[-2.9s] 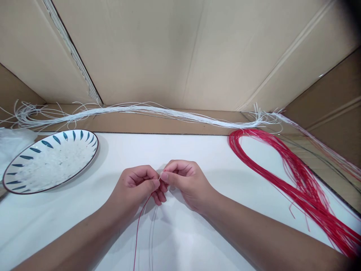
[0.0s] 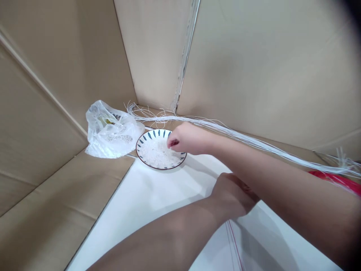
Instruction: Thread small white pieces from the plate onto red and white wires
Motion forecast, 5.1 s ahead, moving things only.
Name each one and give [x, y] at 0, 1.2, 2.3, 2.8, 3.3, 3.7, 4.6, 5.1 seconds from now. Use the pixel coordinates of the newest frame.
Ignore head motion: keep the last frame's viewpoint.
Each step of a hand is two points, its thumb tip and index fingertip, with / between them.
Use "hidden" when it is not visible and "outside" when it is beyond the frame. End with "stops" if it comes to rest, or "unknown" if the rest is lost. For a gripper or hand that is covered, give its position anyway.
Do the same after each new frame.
red and white wire pair: hidden [215, 211] hidden hidden [213, 208] [209, 200] [220, 195] [223, 197]
right hand: [178, 146]/[172, 152] [256, 192]/[239, 186] [165, 162]/[160, 169] [168, 159]/[166, 164] [217, 149]/[213, 151] [262, 190]/[255, 193] [260, 180]/[249, 177] [260, 188]/[247, 181]

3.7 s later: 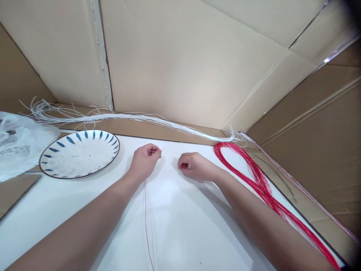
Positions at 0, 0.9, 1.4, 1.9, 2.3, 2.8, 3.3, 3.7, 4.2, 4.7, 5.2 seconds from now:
red and white wire pair: [145, 192] [149, 185] stops
right hand: [185, 168]/[180, 172] [186, 160]/[178, 161] [183, 167]/[174, 165] [186, 168]/[180, 164] [182, 170]/[176, 168] [184, 173]/[179, 168] [181, 176]/[179, 173] [182, 175]/[177, 174] [184, 171]/[179, 171] [181, 169]/[174, 167] [181, 168]/[175, 169]

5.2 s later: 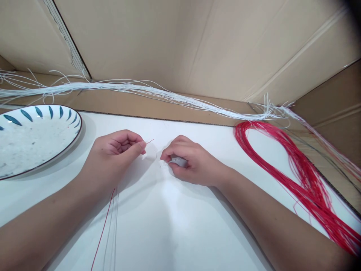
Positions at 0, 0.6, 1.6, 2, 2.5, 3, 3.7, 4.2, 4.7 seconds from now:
right hand: [174, 162]/[162, 165] [173, 165]/[165, 156] [173, 165]/[162, 164] [175, 164]/[165, 164] [171, 165]/[163, 168] [170, 164]/[164, 170] [169, 169]/[162, 172] [171, 170]/[162, 168] [169, 169]/[160, 168]

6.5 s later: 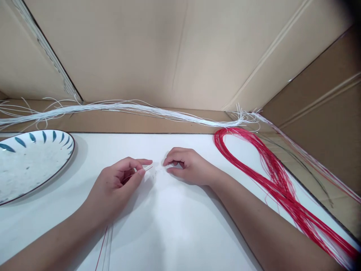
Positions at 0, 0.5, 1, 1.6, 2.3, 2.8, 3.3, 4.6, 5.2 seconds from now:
red and white wire pair: [106, 231] [114, 238] [114, 240] [112, 239] [115, 244] [115, 246] [115, 246] [113, 247] [111, 251]
small white bead: hidden [166, 170] [150, 171] [155, 170] [153, 175] [152, 176] [152, 177] [151, 178] [153, 179]
left hand: [147, 168]/[141, 181] [152, 175]/[145, 190] [147, 169]/[146, 179] [148, 171]/[146, 185] [147, 176]/[142, 193] [148, 176]/[145, 192] [149, 177]/[147, 192] [152, 177]/[156, 185] [152, 179]/[154, 189]
right hand: [170, 169]/[164, 169] [169, 168]/[168, 172] [148, 175]/[155, 173] [155, 167]/[154, 168] [153, 174]/[153, 174] [151, 175]/[153, 176] [152, 175]/[152, 176] [149, 180]/[152, 177] [152, 175]/[159, 185]

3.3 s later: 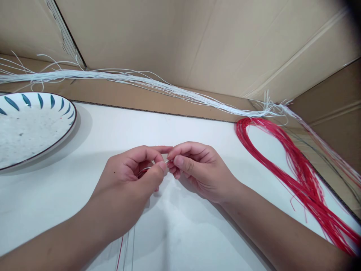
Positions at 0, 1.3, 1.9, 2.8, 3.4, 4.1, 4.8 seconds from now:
red and white wire pair: [124, 239] [123, 244] [120, 247] [128, 233] [141, 217] [131, 224] [136, 225]
left hand: [166, 160]/[162, 177] [169, 161]/[173, 170] [169, 163]/[170, 174] [168, 162]/[169, 160] [175, 161]/[176, 172] [167, 157]/[164, 173] [173, 162]/[169, 177]
right hand: [174, 158]/[171, 160] [169, 163]/[172, 161] [173, 158]/[178, 171] [178, 153]/[183, 166] [177, 153]/[181, 166] [184, 163]/[178, 163] [183, 159]/[182, 160]

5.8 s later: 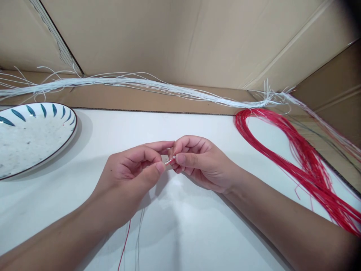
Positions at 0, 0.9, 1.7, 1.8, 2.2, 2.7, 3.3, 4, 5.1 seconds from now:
red and white wire pair: [131, 223] [132, 222] [132, 222] [132, 222] [132, 222] [136, 218] [144, 211] [155, 205] [146, 199]
left hand: [168, 160]/[164, 175] [170, 159]/[165, 174] [167, 159]/[163, 175] [167, 159]/[164, 175] [168, 158]/[164, 174] [168, 160]/[166, 174] [171, 161]/[173, 171] [175, 165]/[169, 163] [165, 155]/[160, 167]
right hand: [174, 158]/[178, 156] [173, 157]/[177, 157] [170, 160]/[175, 159] [170, 161]/[176, 158] [171, 160]/[176, 159] [168, 164]/[172, 157] [169, 165]/[175, 162] [169, 159]/[176, 165] [177, 157]/[168, 156]

